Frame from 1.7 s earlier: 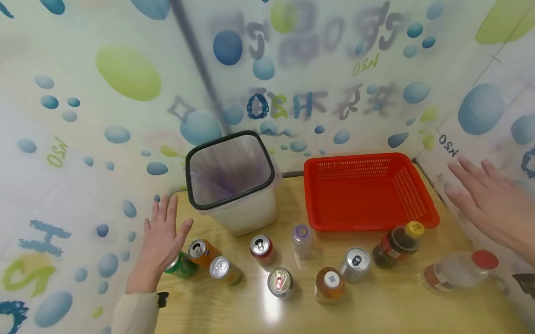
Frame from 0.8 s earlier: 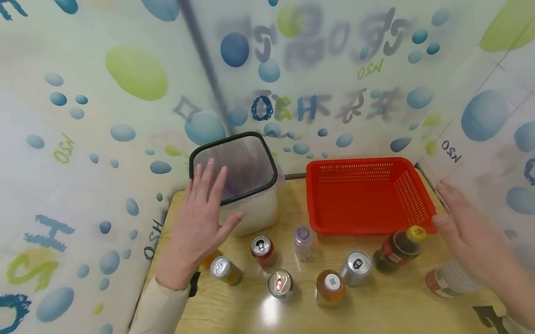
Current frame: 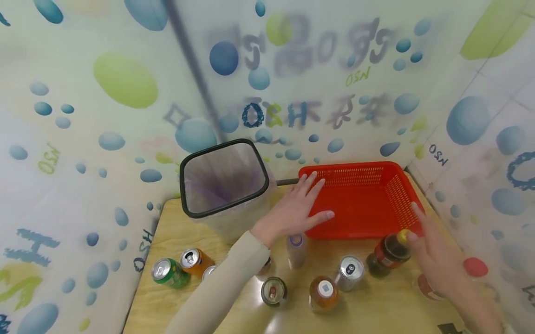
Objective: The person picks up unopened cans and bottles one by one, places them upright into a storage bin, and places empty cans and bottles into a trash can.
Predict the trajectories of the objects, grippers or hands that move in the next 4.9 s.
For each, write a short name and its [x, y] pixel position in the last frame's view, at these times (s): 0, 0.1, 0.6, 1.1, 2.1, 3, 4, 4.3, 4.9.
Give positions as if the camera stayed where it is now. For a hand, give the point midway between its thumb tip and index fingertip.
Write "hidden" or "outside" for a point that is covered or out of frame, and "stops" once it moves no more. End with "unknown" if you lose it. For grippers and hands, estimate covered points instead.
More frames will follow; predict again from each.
dark cola bottle with yellow cap: [390, 253] [390, 253] [390, 253] [389, 253] [393, 255] [401, 178] [378, 172] [375, 177] [375, 178]
left hand: [323, 196] [323, 196] [312, 200] [308, 202] [309, 205] stops
right hand: [406, 214] [406, 216] [396, 223] [389, 230] [382, 241] [399, 159] [375, 154] [373, 161] [371, 161]

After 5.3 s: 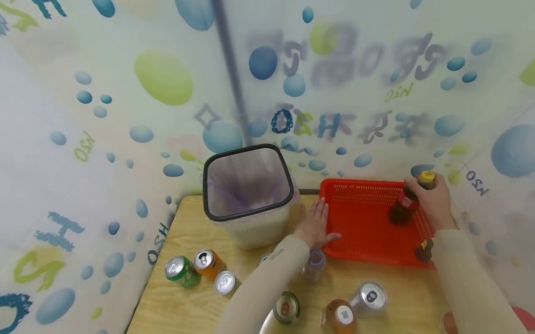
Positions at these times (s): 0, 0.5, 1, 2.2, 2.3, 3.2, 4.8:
clear water bottle with red cap: [451, 323] [451, 323] [451, 323] [451, 323] [451, 323] [483, 323] hidden
right hand: [411, 176] [432, 158] [463, 172] [528, 266] [522, 269] [475, 293] unknown

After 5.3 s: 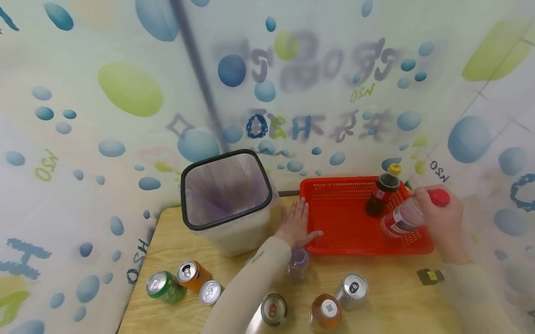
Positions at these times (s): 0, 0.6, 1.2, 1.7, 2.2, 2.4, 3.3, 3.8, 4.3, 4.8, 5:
clear water bottle with red cap: [411, 214] [397, 214] [395, 214] [395, 214] [396, 215] [400, 210] stops
right hand: [414, 187] [395, 190] [389, 193] [391, 193] [407, 188] [420, 190] [380, 247] [353, 270] [345, 284] [338, 286] [338, 288]

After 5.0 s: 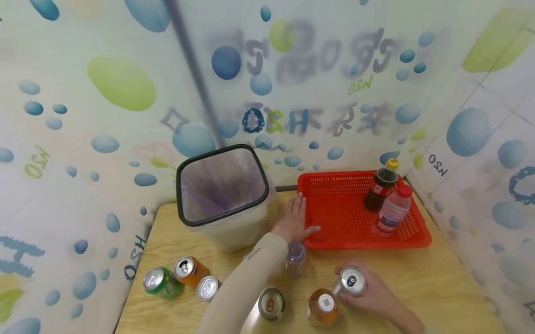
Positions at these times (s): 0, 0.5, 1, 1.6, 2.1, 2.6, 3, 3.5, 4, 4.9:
tall silver can: [349, 284] [354, 280] [361, 265] [369, 230] [361, 205] [355, 191] [352, 184] [348, 189] [351, 193] [350, 194]
right hand: [335, 283] [341, 279] [348, 261] [357, 221] [355, 192] [349, 177] [346, 170] [342, 179] [345, 186] [343, 184]

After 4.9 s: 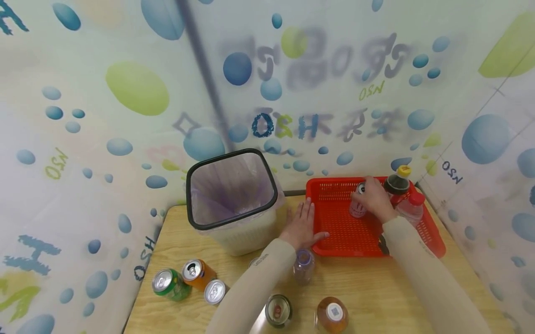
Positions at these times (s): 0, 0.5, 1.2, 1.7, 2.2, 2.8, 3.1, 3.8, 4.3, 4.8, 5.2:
right hand: [353, 189] [352, 186] [360, 204] [359, 214] [352, 224] [349, 228] [348, 229] [334, 268] [313, 310] [313, 315] [313, 315]

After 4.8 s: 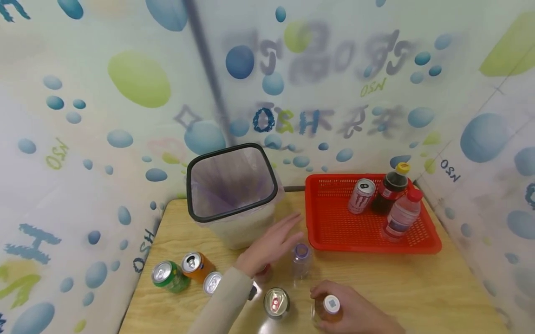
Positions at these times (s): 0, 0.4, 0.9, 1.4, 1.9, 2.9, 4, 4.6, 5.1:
amber tea bottle with white cap: [329, 310] [330, 309] [330, 309] [331, 309] [331, 310] [378, 235] [369, 217] stops
left hand: [299, 225] [312, 218] stops
right hand: [310, 308] [311, 308] [312, 307] [313, 307] [316, 308] [370, 228] [359, 203] stops

